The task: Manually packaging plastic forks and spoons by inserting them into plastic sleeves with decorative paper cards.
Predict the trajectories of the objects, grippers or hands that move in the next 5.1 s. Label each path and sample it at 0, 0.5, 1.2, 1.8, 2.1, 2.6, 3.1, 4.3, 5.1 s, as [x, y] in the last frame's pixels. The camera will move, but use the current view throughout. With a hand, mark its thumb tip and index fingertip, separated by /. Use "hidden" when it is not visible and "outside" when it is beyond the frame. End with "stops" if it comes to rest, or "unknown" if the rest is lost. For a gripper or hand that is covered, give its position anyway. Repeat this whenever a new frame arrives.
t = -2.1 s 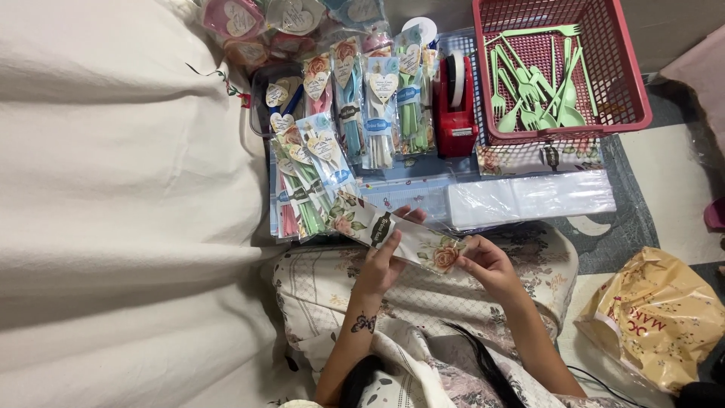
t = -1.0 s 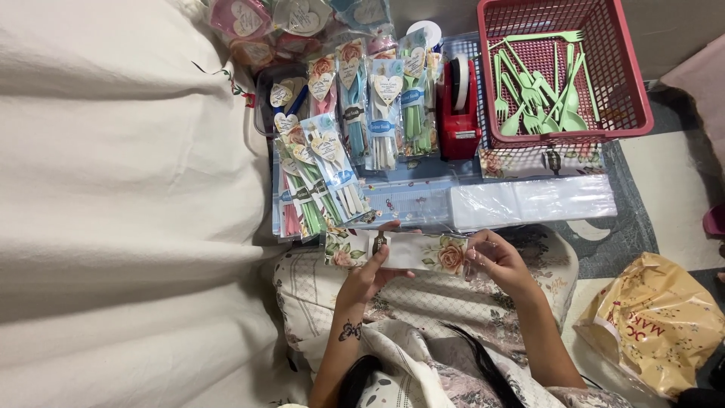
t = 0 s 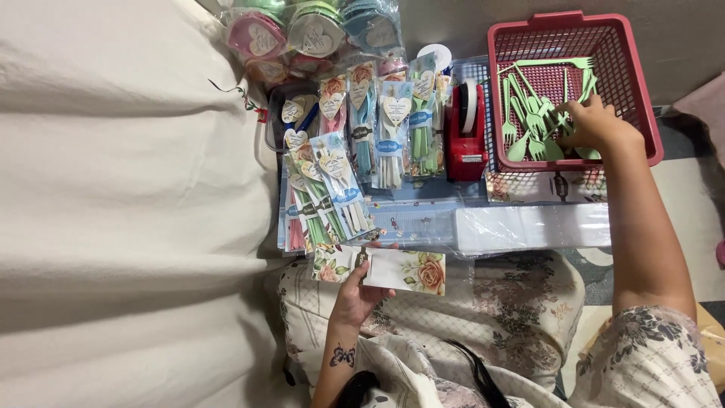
clear plastic sleeve with floral card: [389, 270] [401, 274] [403, 281] [386, 244] [385, 237] [387, 238] [402, 243] [425, 261] [423, 263]
green plastic spoon: hidden hidden [581, 107] [562, 179] [564, 239] [557, 252] [517, 259] [454, 265] [433, 268]
left hand: [368, 262]/[380, 245] [379, 266]/[392, 249] [383, 274]/[397, 255] [364, 243]/[370, 222] [361, 237]/[366, 219] [366, 239]/[369, 223] [387, 244]/[396, 223] [431, 267]/[430, 249] [439, 271]/[431, 254]
right hand: [554, 141]/[566, 112] [556, 140]/[573, 104] [565, 108]/[570, 109] [583, 206]/[588, 193] [604, 248]/[620, 237] [593, 261]/[601, 252] [558, 269]/[561, 255] [516, 264]/[518, 253] [497, 259]/[507, 258]

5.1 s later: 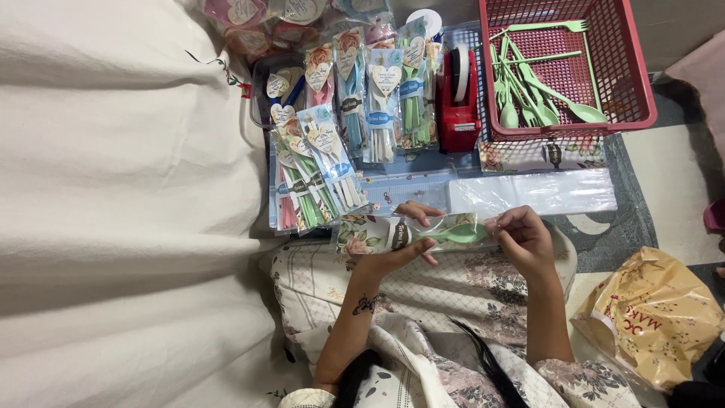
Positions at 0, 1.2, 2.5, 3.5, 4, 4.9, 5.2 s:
clear plastic sleeve with floral card: [417, 233] [418, 229] [401, 236] [403, 239] [397, 220] [412, 209] [420, 211]
green plastic spoon: [427, 236] [400, 230] [374, 239] [376, 242] [370, 224] [387, 215] [399, 217]
green plastic fork: hidden hidden [504, 68] [528, 69] [584, 47] [487, 222] [465, 220]
left hand: [433, 239]/[425, 223] [391, 215]/[421, 195] [354, 231]/[372, 219] [356, 232]/[374, 219] [349, 217]/[364, 196] [368, 207]/[387, 189] [376, 213]/[392, 193]
right hand: [491, 228]/[501, 225] [478, 254]/[461, 244] [512, 101]/[502, 82] [536, 41]/[536, 29] [620, 84]/[620, 67] [537, 229]/[533, 219] [513, 232]/[514, 222]

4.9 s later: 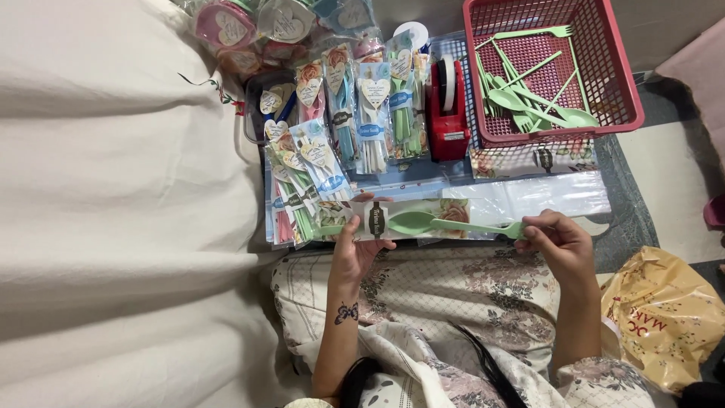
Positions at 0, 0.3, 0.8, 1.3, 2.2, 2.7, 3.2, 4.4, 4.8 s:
clear plastic sleeve with floral card: [404, 219] [412, 220] [422, 231] [423, 229] [418, 227] [421, 229] [413, 222] [420, 230] [419, 231]
green plastic spoon: [379, 226] [392, 226] [400, 235] [403, 231] [400, 229] [405, 231] [391, 222] [400, 225] [401, 228]
green plastic fork: [480, 228] [458, 228] [442, 240] [427, 238] [414, 237] [417, 238] [414, 230] [403, 238] [403, 239]
left hand: [361, 218]/[379, 199] [369, 224]/[384, 202] [385, 228]/[404, 211] [379, 225]/[401, 205] [379, 222]/[400, 200] [387, 229]/[403, 202] [361, 215]/[380, 195] [370, 222]/[392, 212] [377, 225]/[393, 211]
right hand: [530, 234]/[526, 224] [507, 237]/[507, 228] [497, 237]/[495, 229] [485, 237]/[489, 234] [475, 236]/[476, 235] [480, 239]/[479, 232] [504, 237]/[484, 233] [472, 260]/[457, 236] [461, 268]/[454, 242]

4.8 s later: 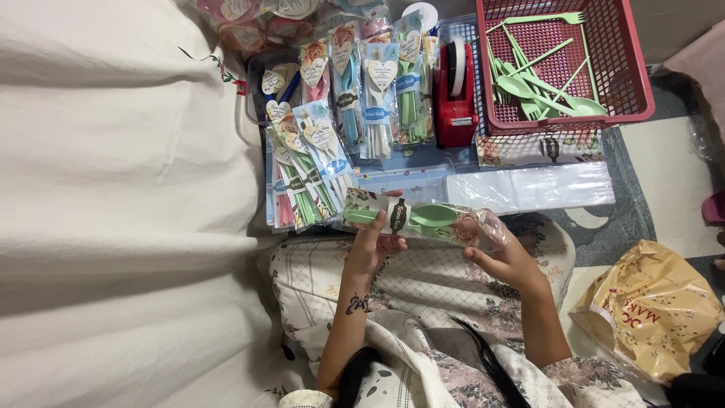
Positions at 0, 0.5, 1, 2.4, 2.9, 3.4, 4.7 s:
clear plastic sleeve with floral card: [423, 219] [421, 222] [411, 235] [427, 235] [424, 235] [437, 221] [436, 222]
green plastic spoon: [404, 215] [401, 215] [396, 234] [412, 236] [404, 237] [420, 221] [411, 220]
green plastic fork: [406, 227] [398, 226] [393, 243] [412, 241] [406, 241] [423, 224] [415, 224]
left hand: [381, 212]/[396, 198] [382, 205]/[391, 186] [420, 251]/[416, 216] [441, 252]/[433, 218] [432, 246]/[428, 216] [396, 232]/[407, 219] [364, 215]/[379, 200]
right hand: [464, 256]/[457, 230] [445, 265]/[442, 241] [440, 261]/[437, 251] [449, 249]/[466, 232] [459, 260]/[459, 232] [488, 236]/[476, 223] [482, 245]/[471, 215]

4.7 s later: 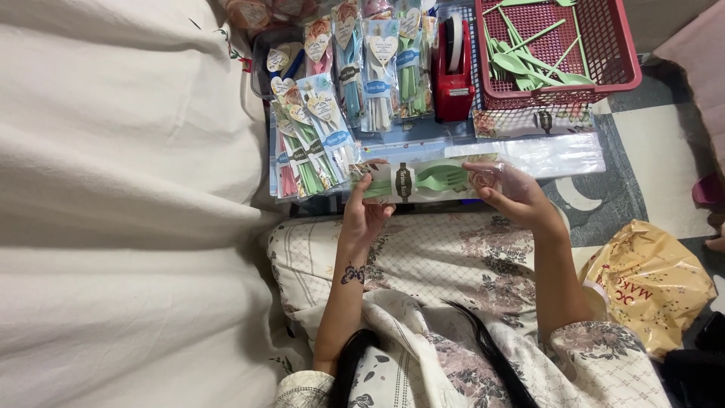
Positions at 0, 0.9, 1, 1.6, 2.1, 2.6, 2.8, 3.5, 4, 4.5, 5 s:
clear plastic sleeve with floral card: [436, 180] [435, 183] [436, 183] [432, 170] [431, 166] [424, 168] [404, 168] [391, 165] [386, 169] [393, 177] [397, 177]
green plastic spoon: [412, 179] [411, 185] [412, 183] [410, 172] [405, 168] [398, 168] [378, 171] [361, 166] [357, 170] [363, 177] [367, 178]
green plastic fork: [416, 182] [415, 187] [415, 186] [412, 174] [407, 170] [400, 172] [381, 174] [364, 169] [359, 172] [366, 180] [369, 181]
pair of green plastic chopsticks: hidden hidden hidden hidden hidden hidden hidden hidden [537, 25] outside outside
left hand: [366, 177]/[381, 165] [367, 184]/[380, 172] [367, 183]/[380, 171] [366, 172]/[379, 159] [366, 164]/[383, 155] [380, 163]/[398, 157] [363, 162]/[377, 152] [342, 156]/[362, 150] [339, 159]/[355, 151] [345, 166]/[361, 157] [349, 166]/[365, 158]
right hand: [480, 197]/[470, 169] [480, 205]/[472, 180] [478, 202]/[470, 176] [469, 195]/[465, 158] [465, 192]/[460, 160] [496, 176]/[492, 172] [535, 132]/[532, 124] [517, 34]/[533, 41] [520, 20]/[544, 22] outside [528, 11]/[530, 7]

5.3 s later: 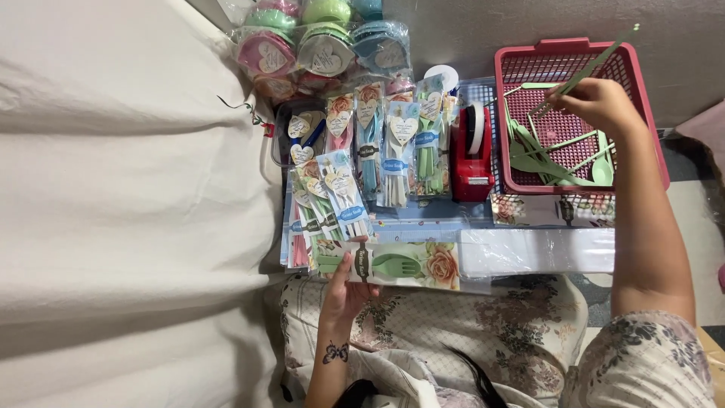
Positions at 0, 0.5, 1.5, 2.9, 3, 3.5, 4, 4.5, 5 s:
clear plastic sleeve with floral card: [400, 264] [394, 248] [410, 264] [449, 285] [452, 287] [455, 283] [455, 281] [449, 284] [444, 284]
green plastic spoon: [369, 264] [362, 250] [382, 262] [426, 283] [429, 285] [431, 281] [435, 282] [427, 282] [422, 281]
green plastic fork: [372, 267] [364, 253] [384, 267] [428, 288] [431, 290] [433, 286] [437, 286] [429, 287] [424, 286]
pair of green plastic chopsticks: [578, 78] [528, 278] [500, 285] [478, 283] [480, 286] [485, 282] [464, 274] [454, 277] [446, 278]
left hand: [352, 254]/[367, 239] [339, 243]/[358, 226] [365, 256]/[382, 239] [415, 277]/[431, 265] [419, 277]/[435, 267] [418, 272]/[433, 256] [423, 276]/[441, 263] [416, 273]/[431, 257] [415, 287]/[424, 267]
right hand: [553, 101]/[550, 97] [549, 311]/[528, 320] [543, 311]/[513, 293] [545, 301]/[543, 289] [545, 303]/[543, 290] [558, 294]/[558, 276] [542, 297]/[541, 281] [532, 305]/[533, 295] [528, 303]/[522, 289]

